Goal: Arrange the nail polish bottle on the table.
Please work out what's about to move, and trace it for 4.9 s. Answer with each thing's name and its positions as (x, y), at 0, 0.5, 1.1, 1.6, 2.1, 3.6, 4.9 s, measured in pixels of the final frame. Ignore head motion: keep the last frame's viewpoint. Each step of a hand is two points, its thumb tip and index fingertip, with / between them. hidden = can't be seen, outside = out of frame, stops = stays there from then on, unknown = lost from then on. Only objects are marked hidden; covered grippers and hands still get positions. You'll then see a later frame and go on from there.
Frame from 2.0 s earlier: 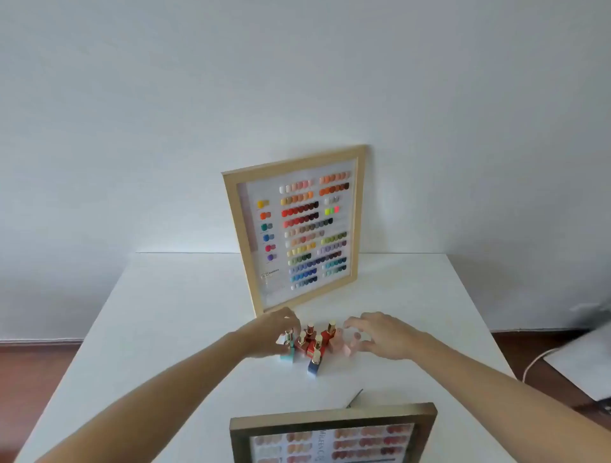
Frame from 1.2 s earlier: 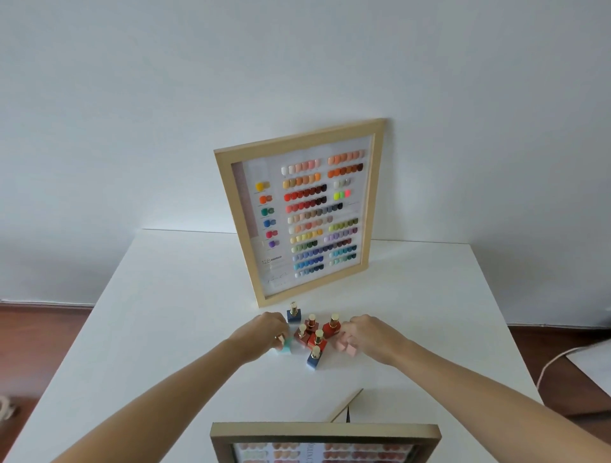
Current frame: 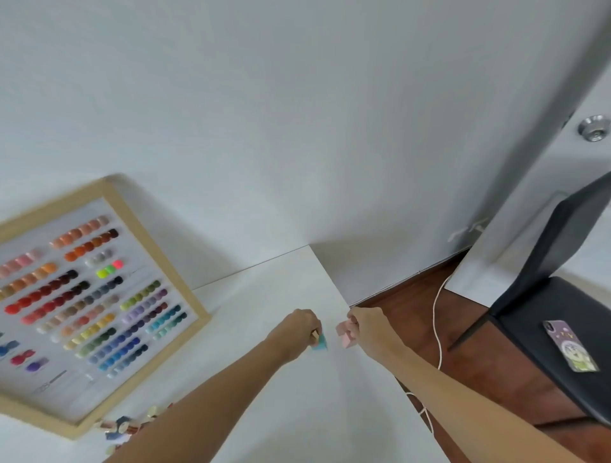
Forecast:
pair of teal nail polish bottles: (319, 341) (334, 324) (334, 321) (332, 316) (330, 311) stops
pair of pale pink nail polish bottles: (346, 333) (345, 323) (344, 328) (345, 314) stops
pair of red nail polish bottles: (170, 423) (170, 423) (170, 423) (170, 423) (170, 423) (239, 399) (351, 341)
dark blue nail polish bottle: (103, 432) (103, 432) (103, 432) (103, 432) (103, 432) (178, 395) hidden
dark rose nail polish bottle: (144, 426) (144, 426) (144, 426) (144, 426) (144, 426) (198, 387) (337, 334)
left hand: (307, 335)/(315, 333) (319, 315)/(328, 314) (328, 324)/(336, 304) (209, 342)/(214, 310) (94, 432)/(114, 400) (186, 374)/(195, 367) (333, 322)/(328, 329)
right hand: (357, 322)/(358, 333) (349, 310)/(352, 318) (344, 311)/(347, 310) (291, 329)/(289, 313) (155, 430)/(143, 414) (231, 388)/(237, 383) (350, 323)/(355, 322)

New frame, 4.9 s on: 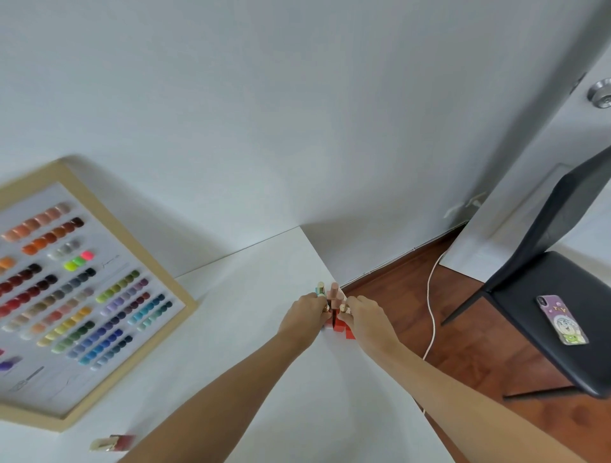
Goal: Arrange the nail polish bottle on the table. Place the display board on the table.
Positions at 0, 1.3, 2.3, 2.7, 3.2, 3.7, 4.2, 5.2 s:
blue nail polish bottle: (139, 460) (139, 460) (204, 410) (312, 378) (356, 348) (354, 340) (356, 347) (324, 461)
rose pink nail polish bottle: (118, 443) (118, 443) (153, 402) (265, 368) (330, 338) (337, 334) stops
left hand: (323, 309)/(318, 315) (75, 455)/(108, 423) (138, 397)/(147, 386) (255, 360)/(263, 353) (326, 334)/(330, 329) (332, 330)/(338, 323) (325, 332)/(327, 322) outside
right hand: (341, 309)/(346, 307) (146, 428)/(147, 421) (202, 405)/(207, 403) (313, 373)/(320, 377) (359, 341)/(360, 345) (355, 332)/(358, 332) (355, 333)/(360, 334) outside

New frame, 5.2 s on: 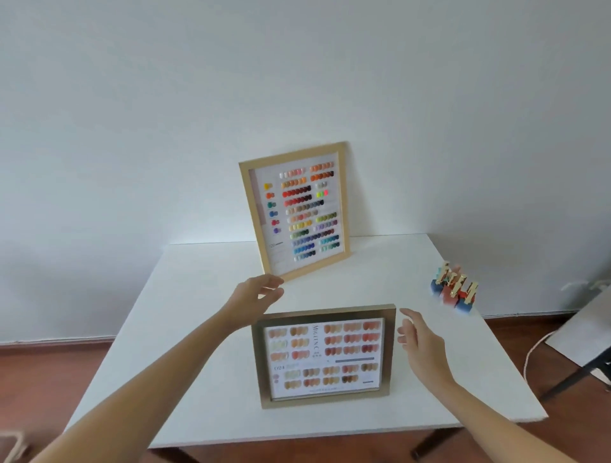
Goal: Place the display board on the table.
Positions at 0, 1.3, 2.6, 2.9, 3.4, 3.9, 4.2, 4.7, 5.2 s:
small bronze-framed nail color display board: (325, 356) (287, 333) (173, 295) (173, 296) (173, 299) (159, 297) stops
left hand: (281, 289)/(282, 281) (216, 345)/(205, 303) (96, 308)/(81, 271) (96, 310)/(80, 272) (107, 313)/(84, 276) (136, 293)/(95, 262) (202, 268)/(179, 234) (264, 239)/(250, 206) (258, 233)/(252, 198)
right hand: (405, 322)/(399, 311) (341, 320)/(341, 275) (212, 278)/(203, 242) (215, 280)/(206, 245) (218, 283)/(211, 246) (251, 279)/(246, 239) (298, 266)/(296, 228) (347, 238)/(351, 205) (344, 215)/(347, 182)

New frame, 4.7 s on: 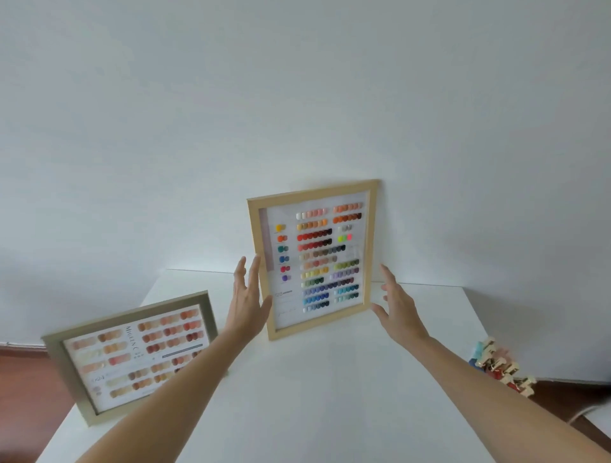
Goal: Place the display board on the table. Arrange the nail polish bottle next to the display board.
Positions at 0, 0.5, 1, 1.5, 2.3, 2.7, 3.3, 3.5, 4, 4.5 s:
left hand: (270, 295)/(258, 254) (265, 281)/(261, 241) (264, 268)/(260, 229) (270, 251)/(270, 212) (280, 252)/(285, 214) (351, 289)/(359, 258) (473, 335)/(480, 320) (485, 329)/(496, 327) (487, 337)/(490, 338) (494, 349)/(498, 350)
right hand: (373, 305)/(382, 264) (370, 268)/(378, 229) (371, 261)/(380, 224) (376, 257)/(385, 223) (387, 272)/(397, 234) (460, 313)/(457, 298) (523, 346)/(523, 346) (512, 343)/(515, 345) (507, 343)/(507, 345) (504, 342)/(502, 337)

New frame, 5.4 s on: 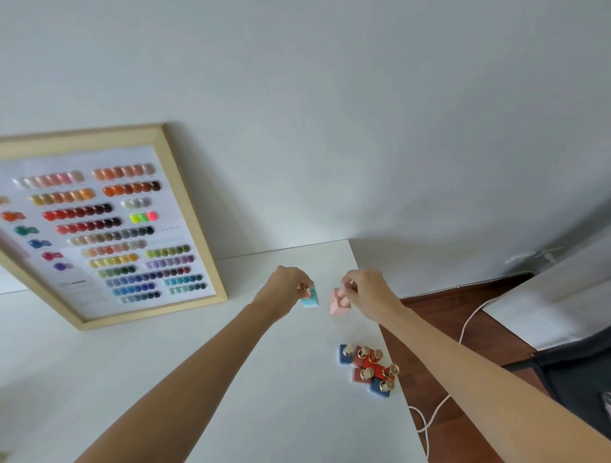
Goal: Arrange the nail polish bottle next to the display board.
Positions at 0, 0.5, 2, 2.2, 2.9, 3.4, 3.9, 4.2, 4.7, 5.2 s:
pair of teal nail polish bottles: (309, 297) (275, 259) (266, 249) stops
pair of pale pink nail polish bottles: (340, 301) (291, 257) (279, 246) stops
pair of red nail polish bottles: (379, 369) (379, 369) (379, 369) (379, 369) (379, 369) (377, 364) (381, 360) (381, 360) (376, 330) (339, 271)
dark blue nail polish bottle: (347, 353) (347, 353) (347, 353) (347, 353) (340, 372) (349, 400) (340, 388) (335, 381) (326, 369) (309, 265)
blue nail polish bottle: (381, 387) (381, 387) (381, 387) (381, 387) (381, 387) (381, 387) (381, 387) (381, 391) (323, 384) (309, 275)
left hand: (304, 289)/(309, 283) (266, 252)/(273, 245) (334, 328)/(343, 313) (352, 348)/(361, 333) (348, 361)/(347, 353) (359, 401)/(353, 397) (386, 395)/(394, 368) (388, 390)/(383, 380) (319, 359)/(317, 366) (301, 255)/(302, 261)
right hand: (349, 285)/(347, 284) (299, 240)/(296, 245) (380, 309)/(377, 309) (386, 354)/(391, 354) (391, 355)/(381, 340) (375, 355)/(371, 345) (383, 359)/(380, 349) (386, 350)/(381, 342) (388, 312)/(385, 315) (351, 257)/(349, 258)

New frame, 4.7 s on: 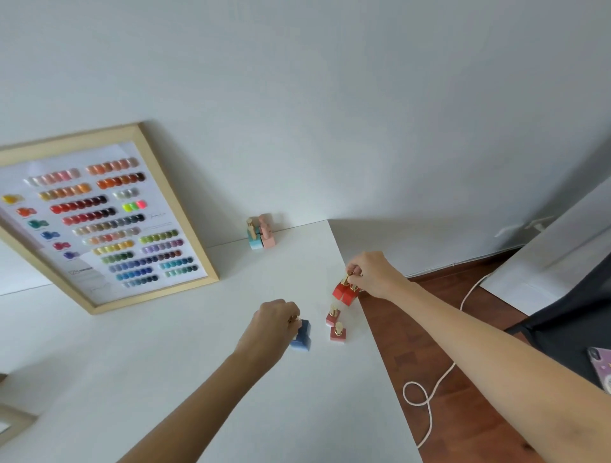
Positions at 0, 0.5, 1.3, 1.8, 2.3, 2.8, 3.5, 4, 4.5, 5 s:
pair of red nail polish bottles: (346, 291) (312, 244) (289, 225) (290, 226) (293, 221) stops
dark blue nail polish bottle: (303, 328) (287, 242) (283, 231) (281, 225) stops
blue nail polish bottle: (300, 341) (289, 253) (287, 239) (284, 239) stops
dark rose nail polish bottle: (332, 317) (332, 317) (332, 317) (332, 317) (332, 317) (329, 315) (315, 241) (311, 222) (307, 219) (307, 219)
rose pink nail polish bottle: (338, 333) (338, 333) (338, 333) (338, 333) (338, 333) (337, 332) (335, 269) (322, 238) (312, 232) (311, 234)
left hand: (290, 315)/(290, 322) (277, 232)/(278, 237) (273, 226)/(276, 225) (269, 220)/(273, 220) (318, 305)/(329, 291) (329, 304)/(336, 305) (304, 227)/(317, 227) (298, 216)/(309, 216) (285, 227)/(255, 206) (278, 242)/(253, 236)
right hand: (355, 274)/(353, 277) (322, 231)/(321, 232) (293, 214)/(295, 214) (293, 214)/(296, 211) (344, 281)/(339, 283) (336, 337)/(341, 328) (340, 265)/(342, 264) (326, 232)/(326, 232) (311, 225)/(309, 220) (298, 236)/(305, 231)

